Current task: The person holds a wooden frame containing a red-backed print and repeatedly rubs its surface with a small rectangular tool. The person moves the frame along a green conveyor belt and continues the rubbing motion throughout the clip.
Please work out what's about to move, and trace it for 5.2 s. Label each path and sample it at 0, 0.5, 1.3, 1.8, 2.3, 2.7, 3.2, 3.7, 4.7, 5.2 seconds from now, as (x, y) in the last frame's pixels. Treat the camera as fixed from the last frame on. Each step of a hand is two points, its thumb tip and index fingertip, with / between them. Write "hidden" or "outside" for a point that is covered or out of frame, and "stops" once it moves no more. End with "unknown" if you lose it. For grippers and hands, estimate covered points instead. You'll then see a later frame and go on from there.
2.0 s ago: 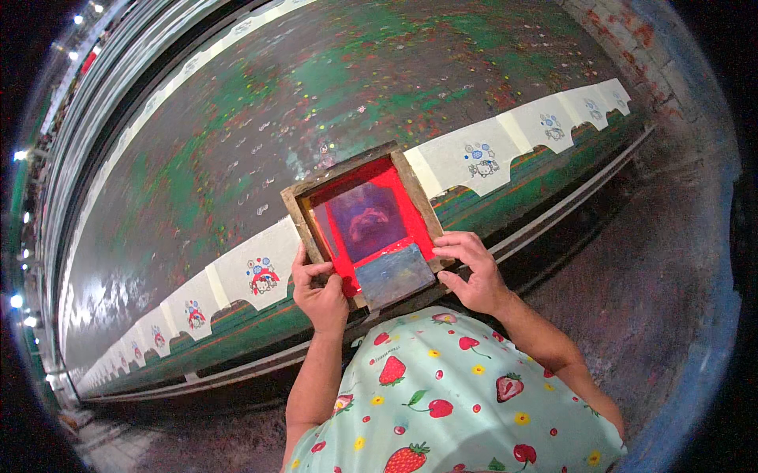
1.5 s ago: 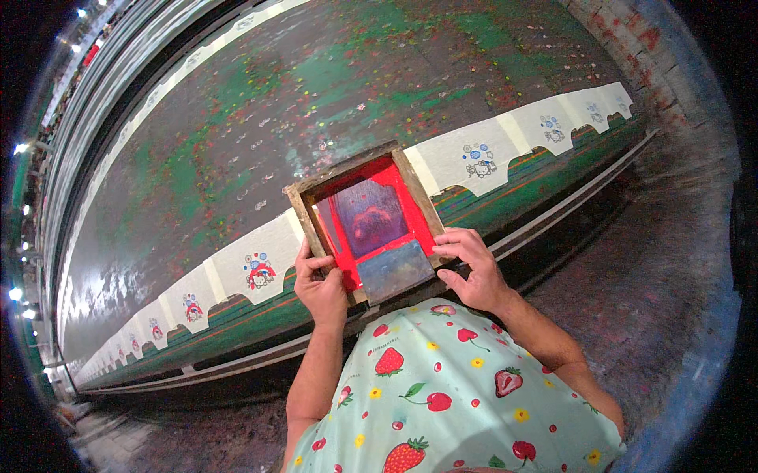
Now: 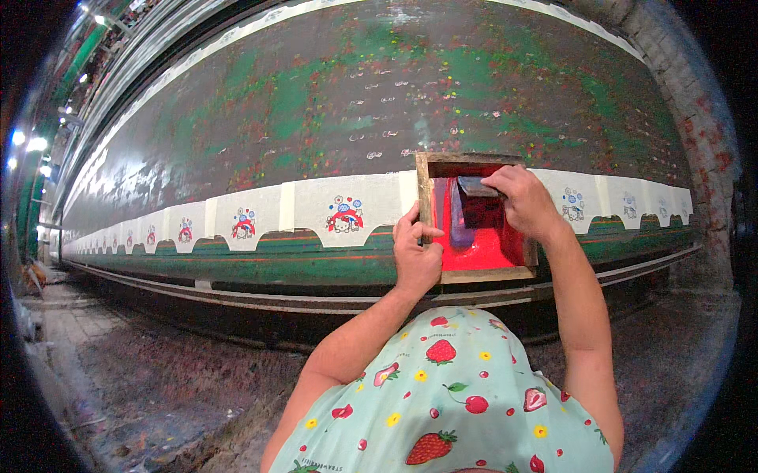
wooden screen-printing frame with red ink: (476, 218) (476, 220) (547, 211) (567, 212) (557, 212) (563, 213) (563, 215) (564, 217) (563, 213) (607, 207)
small rectangular blue-gray squeegee: (481, 199) (480, 263) (554, 260) (571, 257) (580, 255) (576, 255) (577, 254) (572, 199) (574, 255) (612, 250)
left hand: (433, 244)/(438, 236) (433, 245)/(439, 234) (503, 238)/(508, 230) (517, 237)/(523, 227) (523, 237)/(528, 228) (529, 237)/(534, 231) (531, 238)/(535, 231) (532, 238)/(537, 232) (529, 239)/(534, 232) (574, 231)/(580, 223)
right hand: (508, 197)/(489, 183) (499, 278)/(484, 259) (576, 270)/(585, 251) (595, 275)/(603, 254) (587, 284)/(594, 264) (584, 269)/(580, 254) (590, 261)/(584, 250) (585, 193)/(575, 183) (581, 280)/(580, 258) (627, 258)/(633, 242)

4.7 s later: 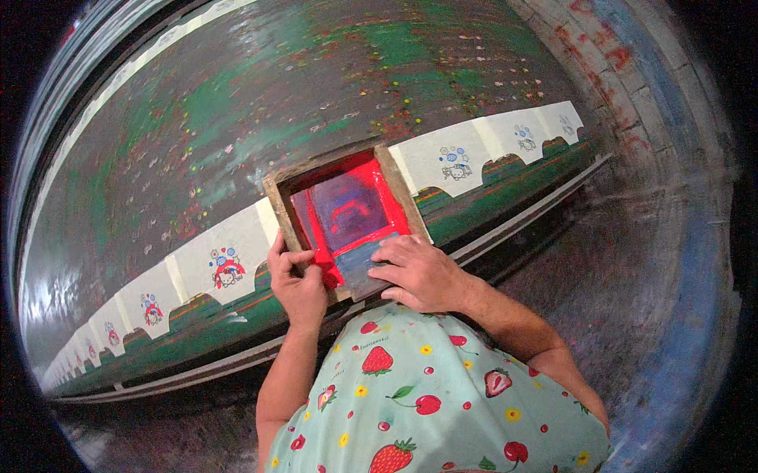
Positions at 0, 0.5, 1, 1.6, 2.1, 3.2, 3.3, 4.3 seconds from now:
wooden screen-printing frame with red ink: (347, 218) (410, 184) (454, 170) (439, 178) (445, 176) (450, 181) (450, 180) (525, 142)
small rectangular blue-gray squeegee: (367, 267) (436, 233) (478, 213) (481, 210) (479, 208) (472, 210) (473, 213) (543, 183)
left hand: (310, 265)/(310, 257) (368, 233)/(369, 223) (413, 216)/(415, 205) (410, 221)/(411, 208) (414, 218)/(416, 207) (411, 207)/(406, 191) (412, 209)/(406, 192) (500, 179)/(504, 170)
right hand: (391, 291)/(374, 270) (470, 231)/(470, 210) (512, 219)/(512, 198) (505, 232)/(503, 214) (494, 221)/(483, 210) (486, 210)/(474, 202) (488, 215)/(476, 207) (564, 183)/(562, 169)

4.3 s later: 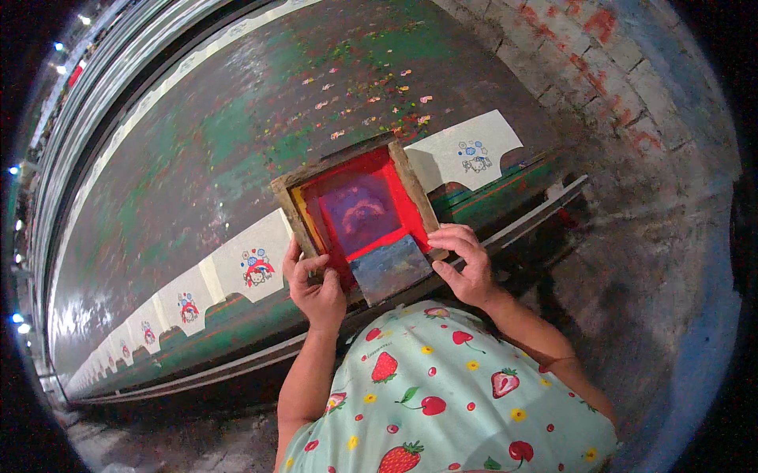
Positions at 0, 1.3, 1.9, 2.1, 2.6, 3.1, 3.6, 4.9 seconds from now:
wooden screen-printing frame with red ink: (358, 218) (367, 220) (371, 218) (372, 218) (369, 219) (368, 218) (425, 182) (464, 171)
small rectangular blue-gray squeegee: (391, 270) (383, 262) (367, 208) (360, 189) (374, 236) (387, 265) (452, 232) (496, 204)
left hand: (326, 271)/(324, 261) (329, 262)/(324, 252) (329, 251)/(322, 240) (330, 252)/(324, 241) (333, 254)/(326, 243) (335, 263)/(326, 242) (386, 235)/(383, 222) (435, 212)/(433, 200)
right hand: (431, 266)/(430, 244) (412, 269)/(396, 259) (389, 191)/(369, 192) (378, 171)/(359, 170) (396, 240)/(383, 232) (411, 280)/(398, 262) (490, 226)/(488, 206) (514, 216)/(502, 204)

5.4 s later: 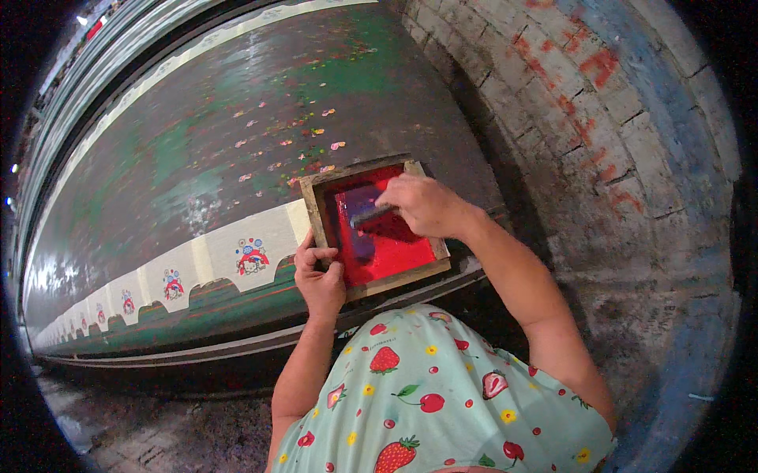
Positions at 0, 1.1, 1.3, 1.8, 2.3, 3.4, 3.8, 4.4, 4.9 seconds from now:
wooden screen-printing frame with red ink: (374, 228) (372, 227) (371, 226) (453, 198) (494, 206) (551, 163) (528, 140) (491, 66) (439, 20)
small rectangular blue-gray squeegee: (377, 220) (385, 271) (387, 272) (474, 252) (509, 257) (567, 204) (549, 176) (514, 96) (462, 41)
left hand: (335, 263)/(334, 255) (335, 262)/(334, 256) (331, 263)/(329, 254) (406, 245)/(394, 218) (462, 239)/(448, 208) (550, 176)/(524, 153) (534, 153)/(504, 136) (487, 70)/(458, 55) (433, 18)/(402, 9)
right hand: (400, 207)/(384, 206) (404, 280)/(391, 268) (405, 292)/(396, 274) (527, 212)/(512, 196) (546, 212)/(518, 212) (580, 173)/(563, 172) (551, 141)/(537, 144) (523, 79)/(517, 84) (471, 33)/(464, 37)

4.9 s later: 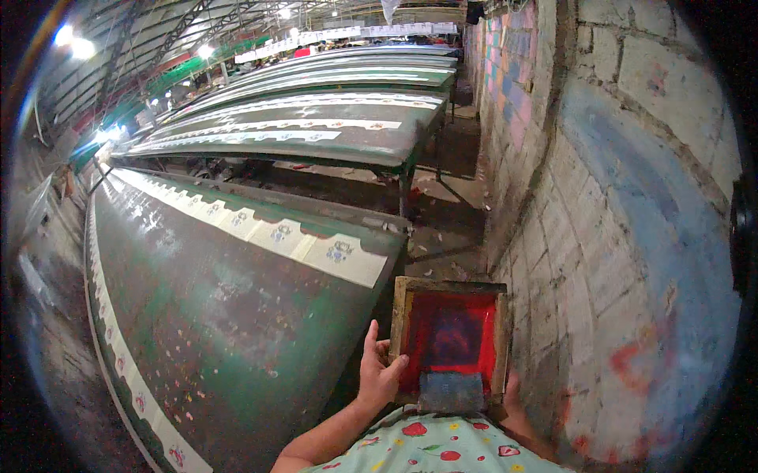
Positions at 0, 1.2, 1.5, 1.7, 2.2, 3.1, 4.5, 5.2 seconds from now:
wooden screen-printing frame with red ink: (450, 343) (431, 182) (405, 178) (394, 201) (401, 267) (348, 263) (346, 261) (345, 268)
small rectangular blue-gray squeegee: (451, 393) (452, 199) (436, 179) (424, 189) (427, 232) (359, 227) (355, 228) (354, 231)
left hand: (404, 358)/(375, 323) (416, 190)/(394, 184) (409, 194)/(384, 198) (411, 218)/(386, 229) (446, 292)/(436, 310) (386, 264)/(379, 269) (383, 266)/(378, 271) (386, 273)/(381, 278)
right hand: (509, 361)/(493, 364) (469, 181)/(459, 186) (426, 159)/(417, 165) (401, 176)/(394, 180) (397, 217)/(380, 236) (330, 231)/(320, 242) (327, 234)/(318, 243) (324, 235)/(317, 244)

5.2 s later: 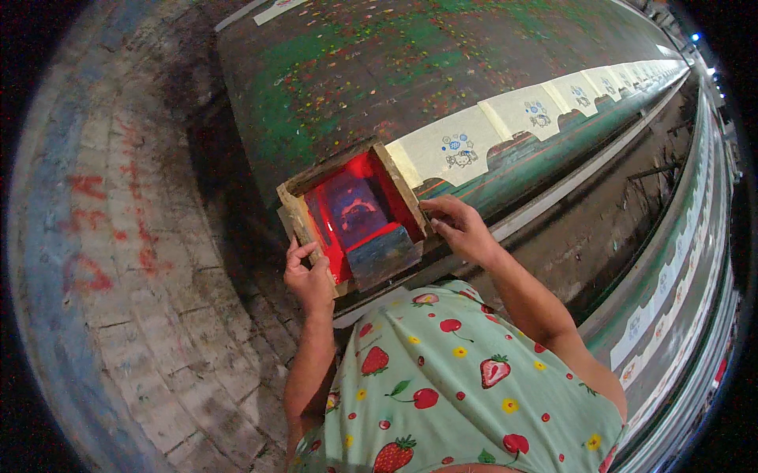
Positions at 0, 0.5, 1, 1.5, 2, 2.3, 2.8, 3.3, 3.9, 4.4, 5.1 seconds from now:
wooden screen-printing frame with red ink: (354, 214) (352, 217) (359, 216) (361, 216) (362, 218) (362, 220) (360, 217) (398, 192) (453, 163) (455, 162) (443, 171)
small rectangular blue-gray squeegee: (383, 257) (383, 257) (376, 257) (377, 253) (354, 190) (353, 202) (375, 262) (426, 236) (477, 203) stops
left hand: (323, 258)/(315, 245) (321, 260)/(316, 251) (329, 257)/(322, 247) (330, 255)/(320, 237) (328, 256)/(322, 239) (329, 257)/(326, 247) (329, 258)/(320, 243) (362, 239)/(360, 226) (416, 205)/(411, 194) stops
right hand: (433, 223)/(422, 204) (443, 244)/(432, 232) (406, 268)/(381, 253) (405, 261)/(382, 246) (379, 186)/(359, 180) (380, 207)/(357, 192) (398, 279)/(378, 263) (472, 225)/(469, 204) (525, 198)/(520, 179) (530, 194)/(525, 175) (503, 215)/(489, 200)

